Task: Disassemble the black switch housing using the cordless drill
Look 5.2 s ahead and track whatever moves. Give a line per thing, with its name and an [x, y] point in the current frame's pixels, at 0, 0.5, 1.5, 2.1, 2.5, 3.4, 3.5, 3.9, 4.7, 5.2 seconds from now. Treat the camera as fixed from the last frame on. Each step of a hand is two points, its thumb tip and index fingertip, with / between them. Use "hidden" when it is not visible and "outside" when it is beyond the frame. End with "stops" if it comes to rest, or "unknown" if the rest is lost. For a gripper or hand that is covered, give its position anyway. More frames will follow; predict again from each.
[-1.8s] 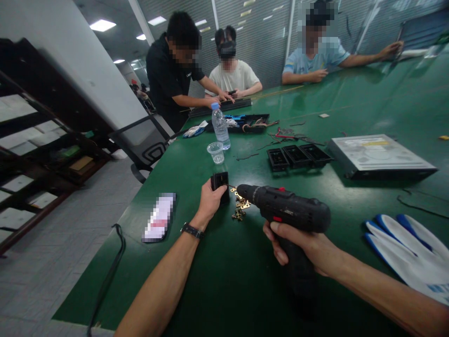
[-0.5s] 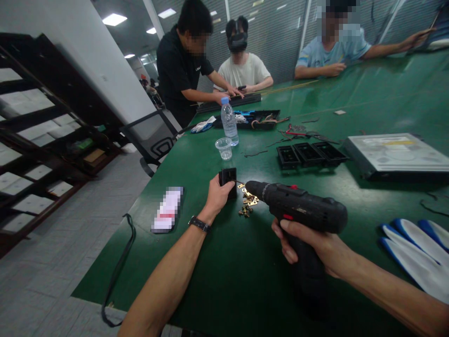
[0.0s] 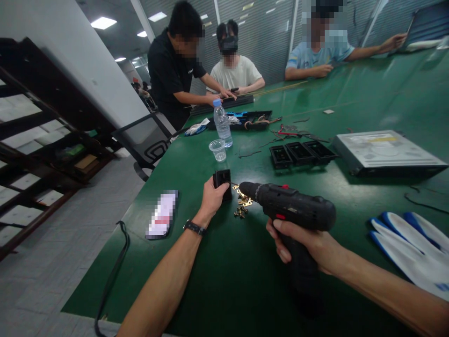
black cordless drill: [295, 212] [291, 211] [294, 211] [293, 210] [296, 213] [297, 211] [300, 209] [303, 200] stops
black switch housing: [223, 183] [222, 181] [220, 180] [222, 182] [223, 181] [221, 181] [220, 181] [220, 182] [222, 196] [229, 199]
left hand: [229, 185]/[226, 182] [229, 184]/[226, 182] [226, 185]/[224, 181] [228, 185]/[225, 182] [228, 185]/[225, 182] [226, 185]/[224, 181] [226, 185]/[224, 180] [225, 186]/[222, 182] [227, 202]/[225, 199] [244, 199]/[238, 206]
right hand: [276, 225]/[275, 239] [275, 226]/[275, 238] [279, 222]/[275, 234] [280, 222]/[275, 234] [278, 227]/[279, 239] [282, 224]/[277, 234] [284, 222]/[278, 231] [288, 207]/[282, 219] [290, 203]/[286, 214] [290, 203]/[285, 213]

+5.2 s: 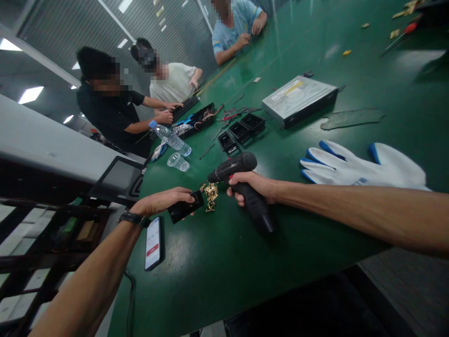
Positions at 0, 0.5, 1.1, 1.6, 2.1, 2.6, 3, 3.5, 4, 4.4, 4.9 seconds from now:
black cordless drill: [241, 173] [241, 173] [240, 174] [239, 174] [234, 173] [234, 173] [233, 175] stops
left hand: [197, 199]/[200, 206] [196, 200]/[201, 205] [195, 198]/[200, 203] [186, 197]/[192, 199] [182, 199]/[188, 198] [181, 199]/[186, 197] [179, 199]/[186, 198] [181, 199]/[188, 196] [182, 197]/[190, 195] [174, 195]/[186, 194] [171, 197]/[183, 193]

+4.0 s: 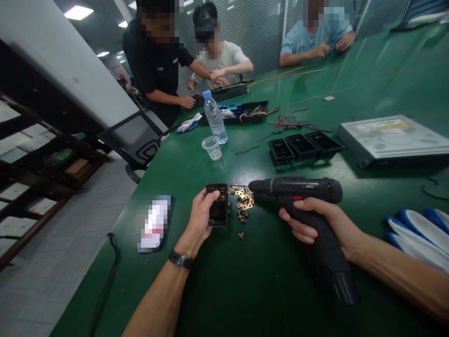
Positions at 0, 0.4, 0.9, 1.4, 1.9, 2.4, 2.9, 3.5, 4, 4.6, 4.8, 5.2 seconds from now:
black cordless drill: [303, 197] [303, 197] [303, 196] [319, 216] [308, 233] [310, 233] [308, 231] [308, 234] [306, 236] [304, 227] stops
black switch housing: [217, 205] [214, 199] [214, 196] [213, 197] [213, 196] [217, 198] stops
left hand: [220, 192]/[224, 192] [211, 185]/[220, 188] [205, 186]/[217, 186] [202, 187]/[213, 183] [217, 201]/[213, 185] [224, 204]/[218, 187] [228, 204]/[220, 188] [227, 203]/[220, 188] [227, 202]/[218, 184] [224, 199]/[214, 182] [224, 199]/[219, 186] [223, 200]/[217, 183]
right hand: [297, 205]/[288, 219] [297, 205]/[288, 218] [295, 205]/[287, 217] [301, 234]/[290, 252] [294, 254]/[282, 267] [295, 253]/[281, 266] [292, 252]/[281, 266] [291, 252]/[280, 266] [291, 260]/[280, 272] [291, 243]/[278, 264] stops

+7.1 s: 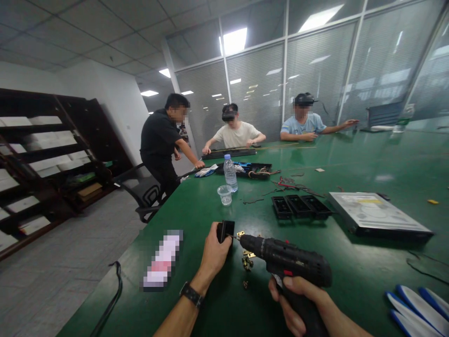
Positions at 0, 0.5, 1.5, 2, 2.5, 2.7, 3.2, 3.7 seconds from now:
right hand: [286, 275]/[275, 298] [282, 272]/[272, 293] [287, 271]/[275, 287] [288, 271]/[282, 290] [288, 272]/[287, 291] [289, 271]/[288, 290] [289, 270]/[290, 288] [288, 273]/[279, 289]

